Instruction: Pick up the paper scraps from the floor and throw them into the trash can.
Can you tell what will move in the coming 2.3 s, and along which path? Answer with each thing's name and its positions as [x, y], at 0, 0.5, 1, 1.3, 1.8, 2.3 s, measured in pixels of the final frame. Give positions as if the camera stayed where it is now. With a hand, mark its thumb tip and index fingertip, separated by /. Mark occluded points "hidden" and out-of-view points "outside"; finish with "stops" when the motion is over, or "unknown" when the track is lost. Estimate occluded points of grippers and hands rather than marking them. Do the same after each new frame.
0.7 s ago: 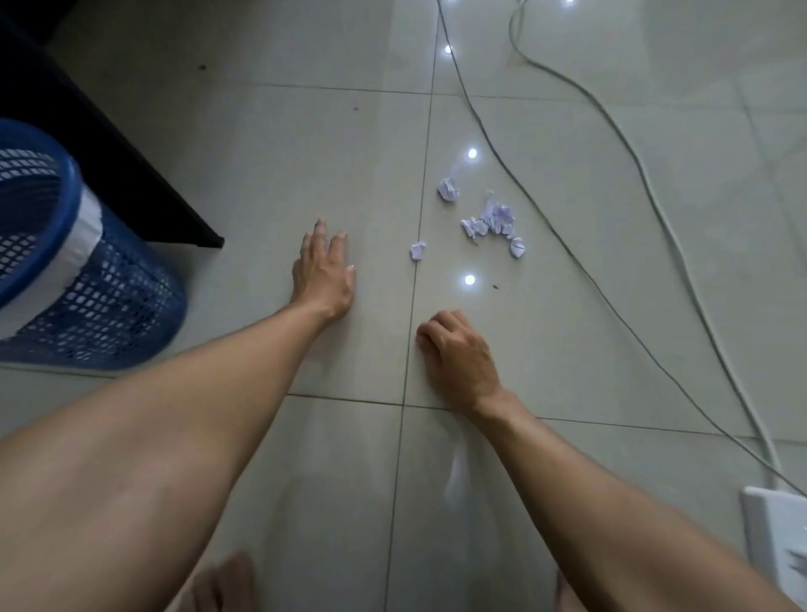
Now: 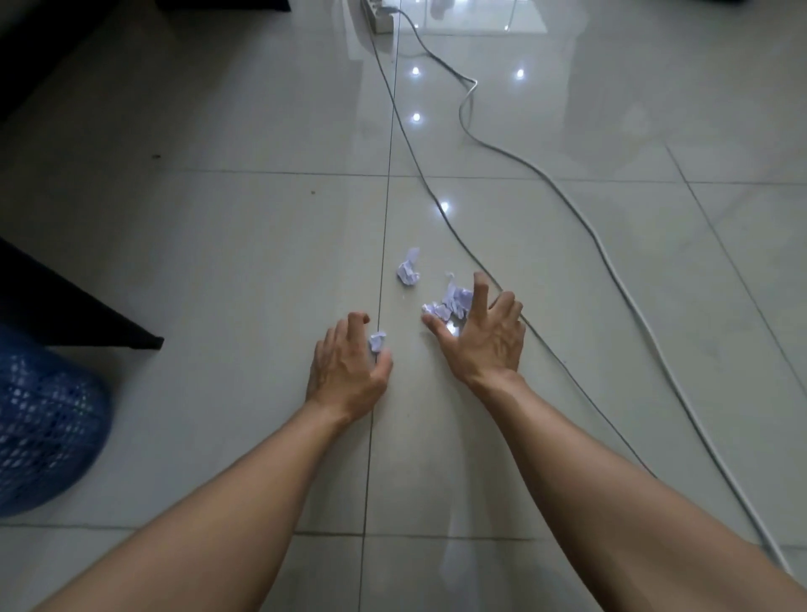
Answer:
bunch of crumpled paper scraps: [451, 304] [464, 301] [446, 303] [387, 342] outside outside
crumpled white paper scrap: [409, 270] [409, 270] [379, 300] [318, 285] outside outside
left hand: [382, 346]/[367, 327] [380, 280]/[389, 262] [377, 295]/[370, 304] [313, 289]/[298, 310] outside outside
right hand: [427, 314]/[478, 281] [465, 314]/[466, 312] [452, 319]/[456, 322] [393, 339]/[396, 340] outside outside

